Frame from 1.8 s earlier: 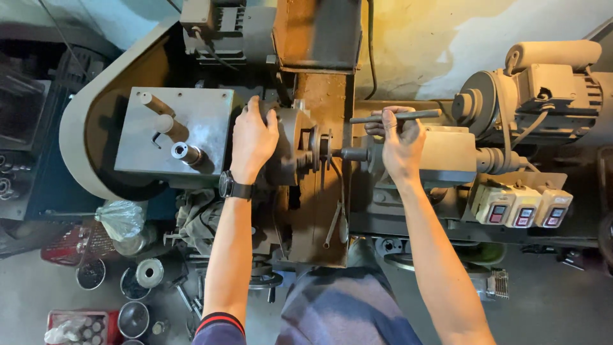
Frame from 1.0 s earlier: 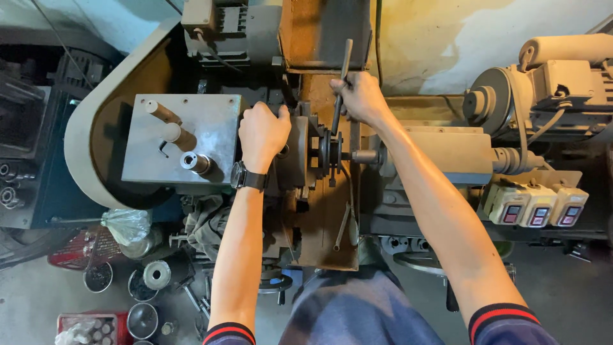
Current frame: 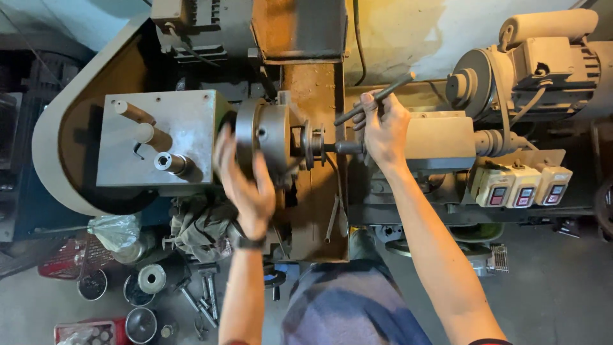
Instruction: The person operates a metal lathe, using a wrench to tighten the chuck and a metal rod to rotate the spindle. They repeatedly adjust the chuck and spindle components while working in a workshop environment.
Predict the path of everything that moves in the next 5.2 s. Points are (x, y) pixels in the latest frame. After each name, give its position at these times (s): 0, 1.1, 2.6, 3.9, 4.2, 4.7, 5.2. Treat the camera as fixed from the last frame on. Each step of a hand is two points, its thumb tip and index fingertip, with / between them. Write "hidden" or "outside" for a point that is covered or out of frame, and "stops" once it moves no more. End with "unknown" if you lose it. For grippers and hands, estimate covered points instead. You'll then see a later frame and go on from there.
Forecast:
metal rod: (374, 99) (375, 97) (364, 101) (336, 75) (316, 76) (355, 71) (363, 98)
round lathe chuck: (267, 140) (270, 147) (261, 142) (270, 152) (270, 150) (268, 146) (262, 143)
left hand: (257, 152)/(232, 136) (259, 99)/(239, 95) (255, 178)/(229, 168) (258, 103)/(244, 115) (261, 103)/(243, 114) (256, 104)/(240, 107) (266, 202)/(246, 190)
right hand: (364, 95)/(363, 100) (370, 92)/(368, 92) (358, 98)/(360, 100) (329, 64)/(332, 72) (305, 63)/(318, 78) (352, 62)/(350, 66) (358, 89)/(359, 96)

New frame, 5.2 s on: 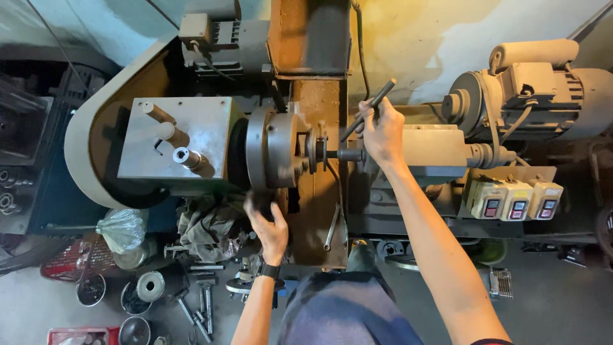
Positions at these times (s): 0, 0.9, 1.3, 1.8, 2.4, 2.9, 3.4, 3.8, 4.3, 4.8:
metal rod: (368, 110) (371, 108) (335, 86) (356, 72) (372, 104) (377, 103) (374, 104) (338, 86) (334, 87) (372, 101)
left hand: (274, 204)/(256, 192) (272, 121)/(250, 102) (276, 109)/(260, 119) (276, 108)/(259, 120) (278, 206)/(267, 194) (271, 177)/(248, 163) (273, 118)/(251, 102) (278, 106)/(265, 117) (283, 104)/(263, 113) (269, 141)/(252, 125)
right hand: (363, 102)/(364, 108) (367, 101)/(367, 106) (329, 75)/(338, 87) (355, 56)/(352, 64) (372, 97)/(369, 99) (373, 95)/(373, 100) (374, 97)/(371, 100) (331, 75)/(337, 88) (326, 77)/(333, 89) (372, 94)/(368, 96)

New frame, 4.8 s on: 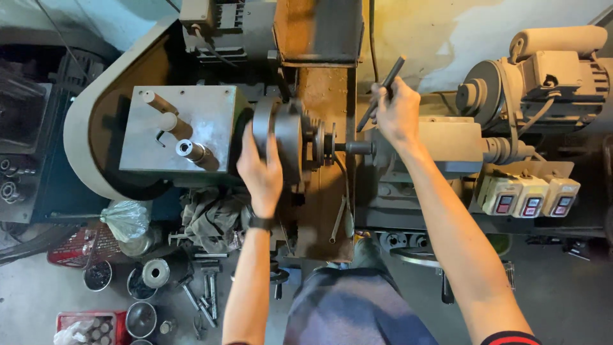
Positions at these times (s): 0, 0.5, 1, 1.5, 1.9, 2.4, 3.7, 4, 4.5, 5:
metal rod: (380, 94) (378, 97) (379, 98) (374, 81) (336, 81) (387, 78) (383, 97) (383, 97) (386, 95) (423, 142)
left hand: (271, 136)/(253, 120) (272, 127)/(256, 108) (276, 192)/(250, 175) (275, 104)/(259, 102) (280, 101)/(263, 111) (276, 101)/(260, 106) (283, 202)/(265, 191) (273, 115)/(252, 99) (277, 197)/(254, 182) (270, 100)/(256, 81)
right hand: (380, 86)/(375, 88) (375, 90)/(375, 93) (377, 91)/(375, 91) (370, 71)/(368, 81) (329, 69)/(336, 83) (387, 70)/(381, 73) (382, 90)/(381, 92) (379, 92)/(380, 93) (383, 88)/(383, 89) (431, 132)/(421, 129)

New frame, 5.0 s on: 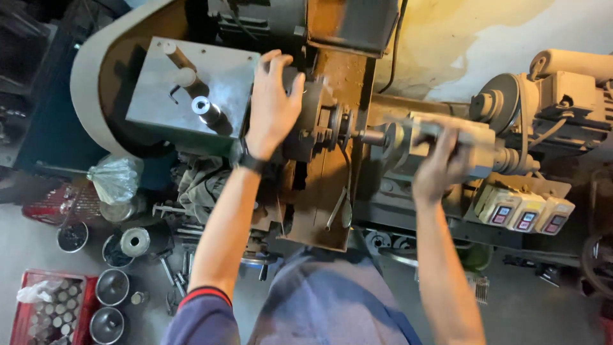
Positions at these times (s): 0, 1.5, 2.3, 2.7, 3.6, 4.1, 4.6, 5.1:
metal rod: (443, 135) (339, 198) (332, 199) stops
round lathe chuck: (300, 117) (295, 114) (289, 112) (281, 114) (277, 117) (279, 122) (290, 121) (300, 125)
small wrench: (336, 209) (336, 209) (331, 197) (331, 197) (337, 223) (348, 201) (343, 189) (352, 175)
left hand: (296, 75)/(286, 54) (293, 71)/(273, 66) (285, 71)/(270, 65) (280, 71)/(265, 65) (279, 76)/(261, 67) (277, 83)/(260, 78) (288, 80)/(270, 75) (300, 81)/(277, 77)
right hand: (452, 128)/(440, 124) (328, 232)/(328, 234) (318, 222)/(318, 219) (321, 218)/(325, 208) (321, 228)/(318, 218) (329, 207)/(333, 199) (328, 194)/(331, 189) (348, 179)/(350, 175)

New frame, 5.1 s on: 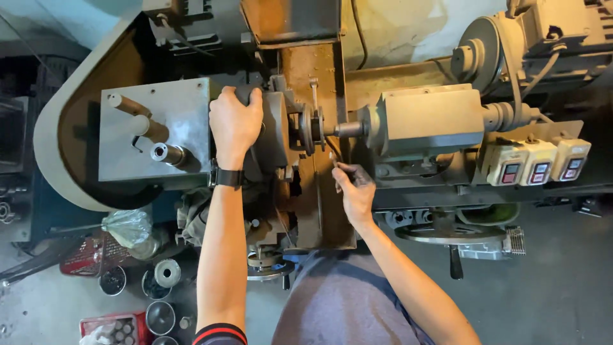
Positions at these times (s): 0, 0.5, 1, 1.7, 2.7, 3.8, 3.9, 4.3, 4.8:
small wrench: (336, 171) (330, 160) (334, 156) (329, 154) (336, 156) (333, 158) (332, 159) (335, 207) (335, 208)
left hand: (256, 89)/(233, 89) (253, 91)/(231, 90) (251, 98)/(236, 94) (254, 150)/(228, 133) (259, 146)/(235, 128) (261, 161)/(235, 150) (261, 161)/(234, 151) (261, 157)/(234, 147) (248, 129)/(214, 111)
right hand: (336, 172)/(338, 167) (328, 161)/(328, 157) (330, 163)/(331, 160) (329, 158)/(328, 156) (339, 163)/(339, 161) (331, 163)/(331, 165) (331, 164)/(332, 167) (325, 191)/(336, 190) (337, 222)/(346, 219)

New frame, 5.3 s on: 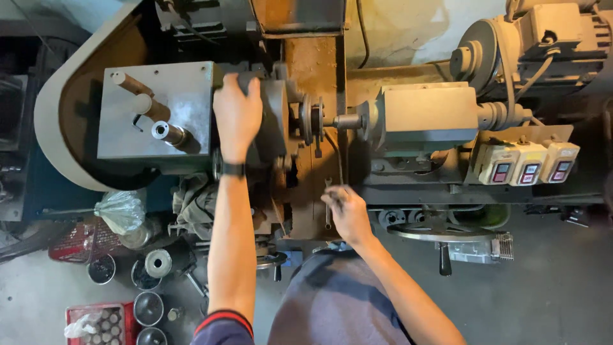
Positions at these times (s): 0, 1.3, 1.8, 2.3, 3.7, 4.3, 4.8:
metal rod: (335, 199) (313, 212) (290, 223) (301, 217) (334, 214) (337, 208) (350, 34)
round lathe chuck: (268, 120) (264, 119) (264, 119) (264, 119) (271, 128) (266, 125) (278, 131)
left hand: (255, 83)/(238, 80) (237, 242)/(218, 243) (252, 251)/(240, 256) (248, 242)/(233, 251) (257, 85)/(236, 74) (261, 149)/(233, 134) (267, 81)/(251, 92)
right hand: (330, 197)/(329, 194) (318, 212)/(317, 210) (300, 226)/(300, 222) (310, 220)/(309, 217) (326, 215)/(325, 215) (332, 210)/(328, 214) (344, 36)/(343, 52)

